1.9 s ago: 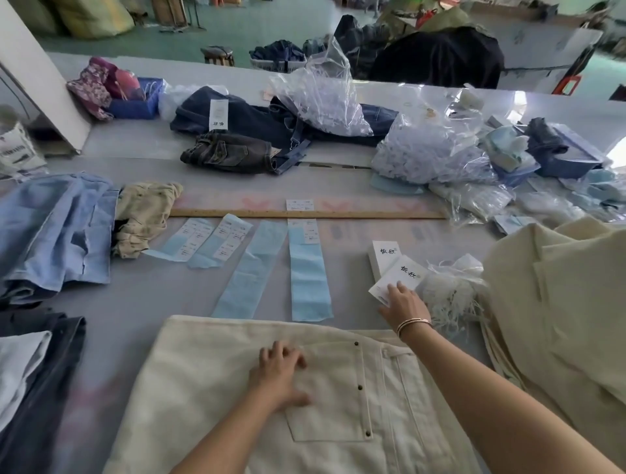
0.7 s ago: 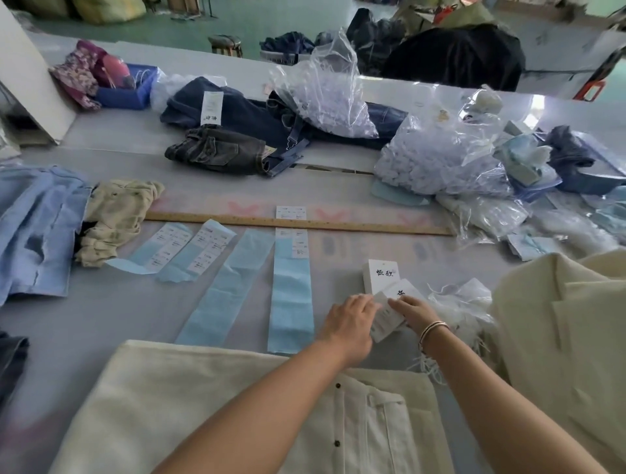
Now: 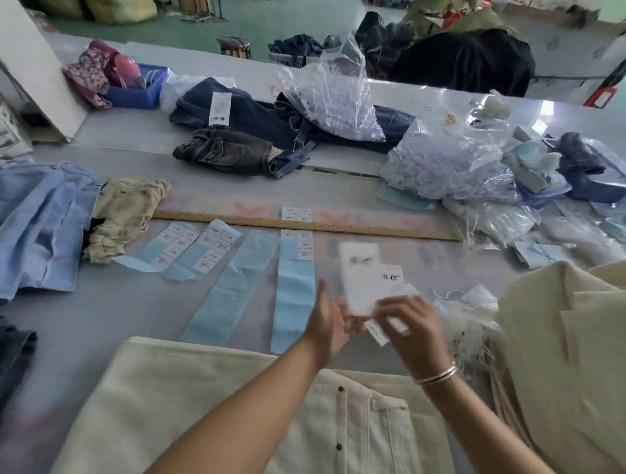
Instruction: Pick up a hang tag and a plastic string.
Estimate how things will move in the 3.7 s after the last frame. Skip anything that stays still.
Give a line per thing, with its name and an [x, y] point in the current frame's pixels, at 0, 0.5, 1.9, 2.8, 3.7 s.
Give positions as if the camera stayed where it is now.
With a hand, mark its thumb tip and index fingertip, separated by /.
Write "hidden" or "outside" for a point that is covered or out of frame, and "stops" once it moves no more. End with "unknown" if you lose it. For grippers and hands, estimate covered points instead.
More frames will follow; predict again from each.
white hang tag: [374, 288] [278, 338] [286, 324] [289, 326] hidden
left hand: [327, 280]/[365, 293] [292, 295]/[289, 299] [290, 307]/[295, 304] [295, 324]/[295, 299] unknown
right hand: [368, 316]/[370, 320] [309, 272]/[310, 250] [299, 256]/[298, 259] [302, 258]/[305, 260] unknown

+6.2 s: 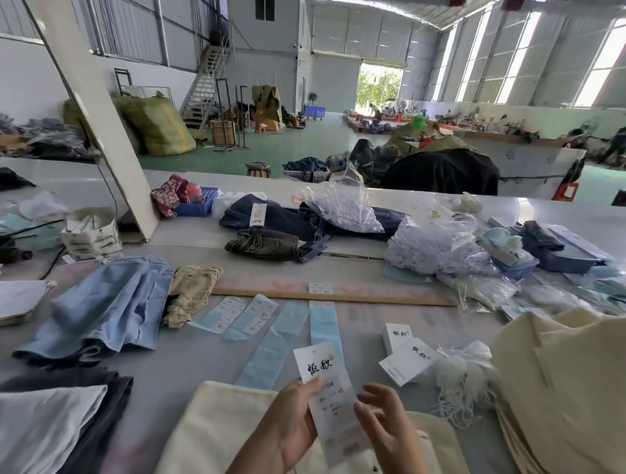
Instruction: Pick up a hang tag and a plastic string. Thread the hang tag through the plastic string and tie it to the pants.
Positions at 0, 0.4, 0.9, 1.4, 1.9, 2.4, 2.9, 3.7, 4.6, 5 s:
white hang tag: hidden [339, 399] [351, 472] [343, 460] [341, 463] [335, 448] [321, 470] [337, 447] [339, 451] [344, 461]
white plastic string: hidden hidden hidden hidden [462, 400] [369, 398] [350, 434] [376, 455] [362, 464] [361, 422]
small white sticker label: hidden [339, 401] outside outside hidden hidden hidden hidden hidden hidden

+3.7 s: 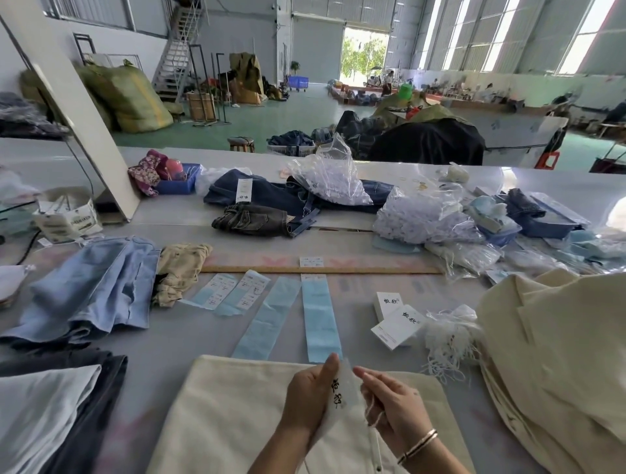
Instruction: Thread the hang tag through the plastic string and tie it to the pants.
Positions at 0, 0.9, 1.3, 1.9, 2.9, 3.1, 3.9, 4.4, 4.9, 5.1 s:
cream pants: [298, 420] [298, 420] [298, 420] [298, 420] [300, 407] [301, 406] [305, 408] [307, 405] [308, 410] [306, 410]
white hang tag: [335, 406] [337, 409] [342, 418] [385, 454] [392, 432] [392, 433] [416, 422] [430, 404] stops
white plastic string: [372, 410] [359, 420] [357, 382] [413, 421] [407, 388] [405, 388] [415, 381] [418, 372] stops
left hand: [338, 354]/[337, 388] [346, 370]/[344, 387] [345, 373]/[346, 390] [380, 414]/[378, 423] [404, 386]/[402, 390] [399, 392]/[396, 382] [410, 384]/[411, 384] [419, 377]/[418, 378] [417, 374]/[419, 374] [416, 372]/[421, 371]
right hand: [359, 378]/[348, 375] [351, 393]/[352, 375] [353, 388]/[349, 379] [411, 396]/[411, 387] [404, 401]/[413, 395] [405, 408]/[413, 388] [427, 396]/[422, 375] [425, 375]/[421, 359] [416, 365]/[413, 354] [412, 367]/[409, 355]

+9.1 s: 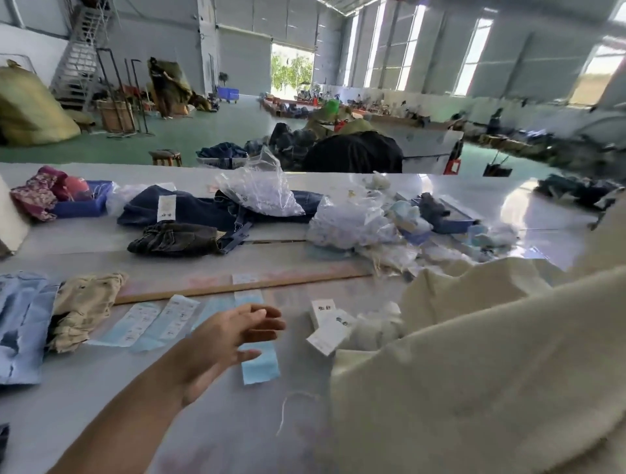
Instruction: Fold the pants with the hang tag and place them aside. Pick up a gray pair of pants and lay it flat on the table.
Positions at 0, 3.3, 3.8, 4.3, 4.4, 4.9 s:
gray pants: hidden outside [159, 439] [216, 363] [208, 360] [166, 359]

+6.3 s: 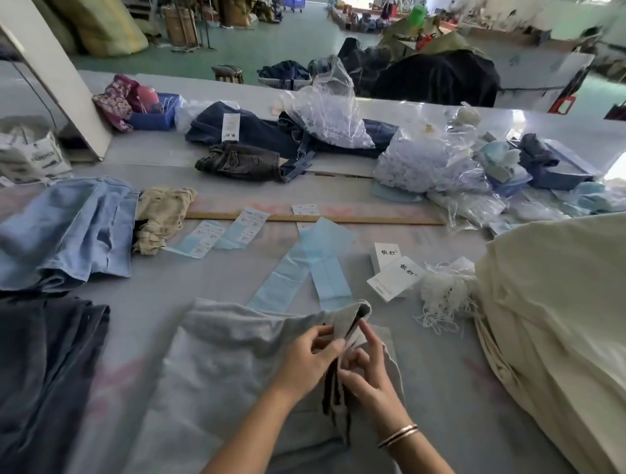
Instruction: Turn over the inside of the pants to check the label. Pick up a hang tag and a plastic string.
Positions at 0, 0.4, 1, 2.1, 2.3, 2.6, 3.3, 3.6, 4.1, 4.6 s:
gray pants: [269, 391] [272, 394] [261, 397] [263, 402] [263, 403] [261, 402] [261, 401] [271, 397] [283, 377] [283, 377]
left hand: [341, 341]/[338, 331] [297, 324]/[299, 315] [336, 343]/[318, 331] [305, 361]/[301, 329] [298, 357]/[293, 323] [310, 355]/[313, 321] [307, 347]/[292, 310] [366, 388]/[372, 349] [343, 400]/[323, 335] [342, 401]/[327, 338]
right hand: [338, 372]/[353, 322] [357, 358]/[365, 312] [344, 353]/[351, 319] [344, 355]/[351, 378] [352, 358]/[339, 363] [342, 352]/[345, 377] [356, 353]/[361, 369] [401, 384]/[398, 385] [398, 304]/[397, 298] [386, 283]/[388, 284]

